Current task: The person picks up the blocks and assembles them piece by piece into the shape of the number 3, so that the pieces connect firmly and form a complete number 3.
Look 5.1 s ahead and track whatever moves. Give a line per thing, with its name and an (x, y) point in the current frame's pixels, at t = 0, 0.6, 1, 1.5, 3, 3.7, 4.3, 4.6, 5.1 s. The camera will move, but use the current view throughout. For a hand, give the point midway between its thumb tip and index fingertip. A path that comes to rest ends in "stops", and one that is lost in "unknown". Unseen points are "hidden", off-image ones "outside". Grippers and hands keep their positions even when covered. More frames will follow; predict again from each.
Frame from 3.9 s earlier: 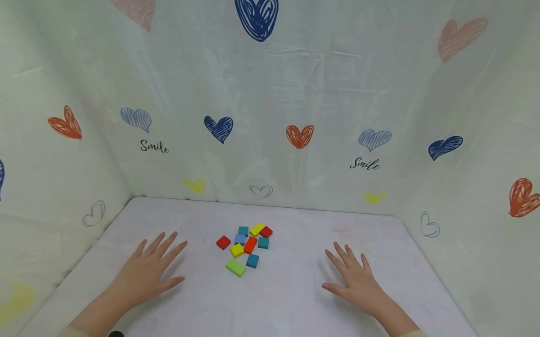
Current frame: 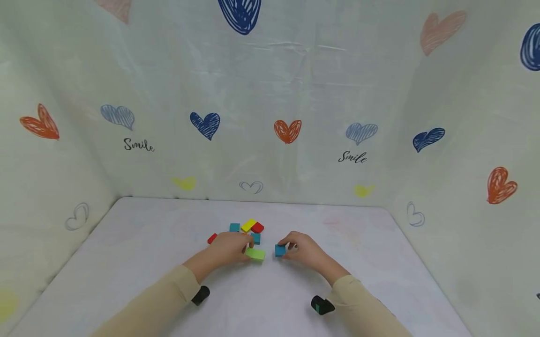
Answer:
light green rectangular block: (255, 255) (282, 251) (294, 254) (300, 253) stops
teal square block: (280, 250) (309, 248) (320, 251) (321, 255) (313, 255) stops
left hand: (247, 260) (275, 256) (286, 259) (292, 259) (290, 257) (273, 246) (245, 244) (232, 247) (216, 247)
right hand: (277, 254) (308, 251) (319, 254) (321, 258) (312, 259) (299, 247) (271, 243) (255, 245) (236, 250)

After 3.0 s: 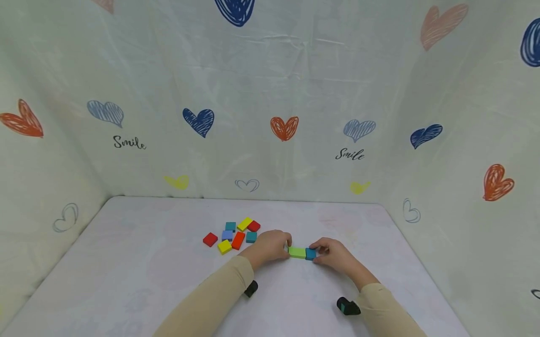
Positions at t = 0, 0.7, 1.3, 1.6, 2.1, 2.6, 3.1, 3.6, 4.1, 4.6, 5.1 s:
red square block: (209, 240) (209, 240) (209, 240) (209, 240) (209, 240) (209, 240) (209, 239) (209, 240) (213, 242) (222, 245) (241, 247)
yellow square block: (224, 246) (224, 246) (224, 246) (224, 246) (224, 246) (224, 246) (223, 248) (223, 249) (228, 247) (249, 240) (272, 238)
left hand: (287, 255) (270, 245) (241, 243) (228, 246) (211, 247) (205, 244) (206, 243) (206, 245) (209, 246) (219, 249) (240, 250)
right hand: (309, 257) (296, 246) (268, 242) (252, 245) (232, 250) (219, 251) (217, 251) (219, 252) (224, 251) (245, 244) (268, 242)

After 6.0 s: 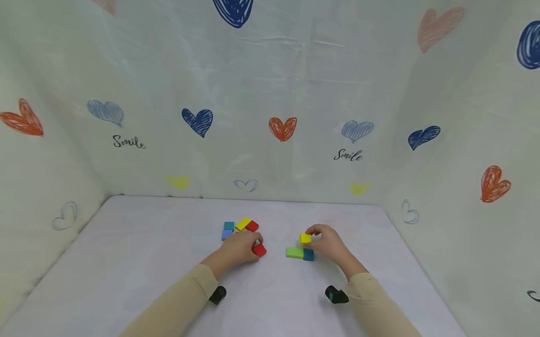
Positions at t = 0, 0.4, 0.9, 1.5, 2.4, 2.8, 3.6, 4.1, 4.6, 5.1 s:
red square block: (259, 250) (263, 251) (264, 251) (264, 251) (264, 252) (264, 252) (264, 251) (270, 256) (287, 267) (300, 271)
yellow square block: (305, 239) (315, 240) (317, 242) stops
left hand: (257, 256) (261, 256) (261, 257) (261, 257) (261, 257) (261, 257) (261, 257) (268, 262) (284, 273) (298, 277)
right hand: (302, 242) (313, 243) (316, 246) (315, 245) (314, 246) (313, 247) (313, 248) (317, 249) (317, 264) (319, 273)

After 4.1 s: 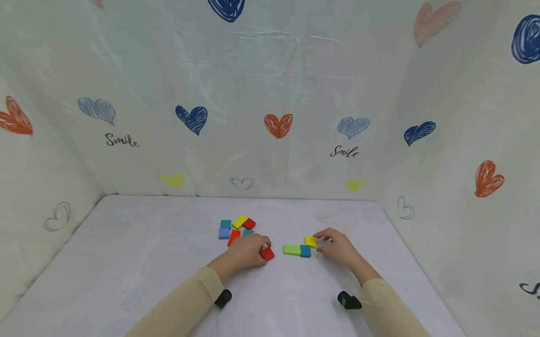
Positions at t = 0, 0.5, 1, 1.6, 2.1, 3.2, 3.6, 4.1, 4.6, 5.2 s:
red square block: (267, 254) (284, 265) (297, 268) (298, 269) (300, 270) (312, 263) stops
left hand: (265, 260) (281, 270) (295, 274) (291, 273) (295, 273) (297, 272) (296, 272) (294, 273) (286, 266) (254, 246)
right hand: (314, 246) (314, 261) (316, 270) (304, 272) (300, 273) (312, 268) (312, 267) (312, 266) (311, 265) (307, 245)

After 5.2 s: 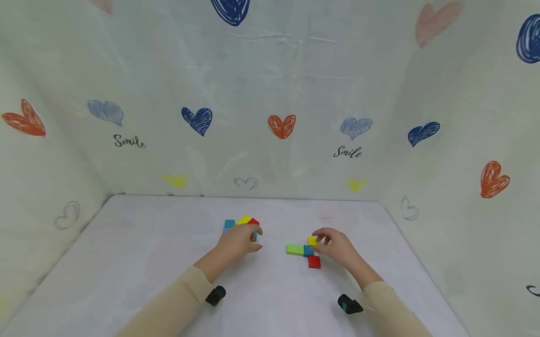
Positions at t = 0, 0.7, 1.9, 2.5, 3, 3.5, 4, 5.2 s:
orange rectangular block: (238, 237) (238, 237) (239, 236) (239, 241) (239, 244) (242, 241) (257, 236) (291, 225)
teal square block: (254, 237) (254, 237) (252, 234) (253, 239) (253, 244) (260, 243) (276, 237) (307, 227)
left hand: (257, 245) (230, 244) (235, 241) (233, 248) (230, 252) (234, 248) (250, 241) (285, 230)
right hand: (310, 245) (263, 237) (250, 238) (251, 242) (252, 246) (257, 246) (274, 240) (305, 230)

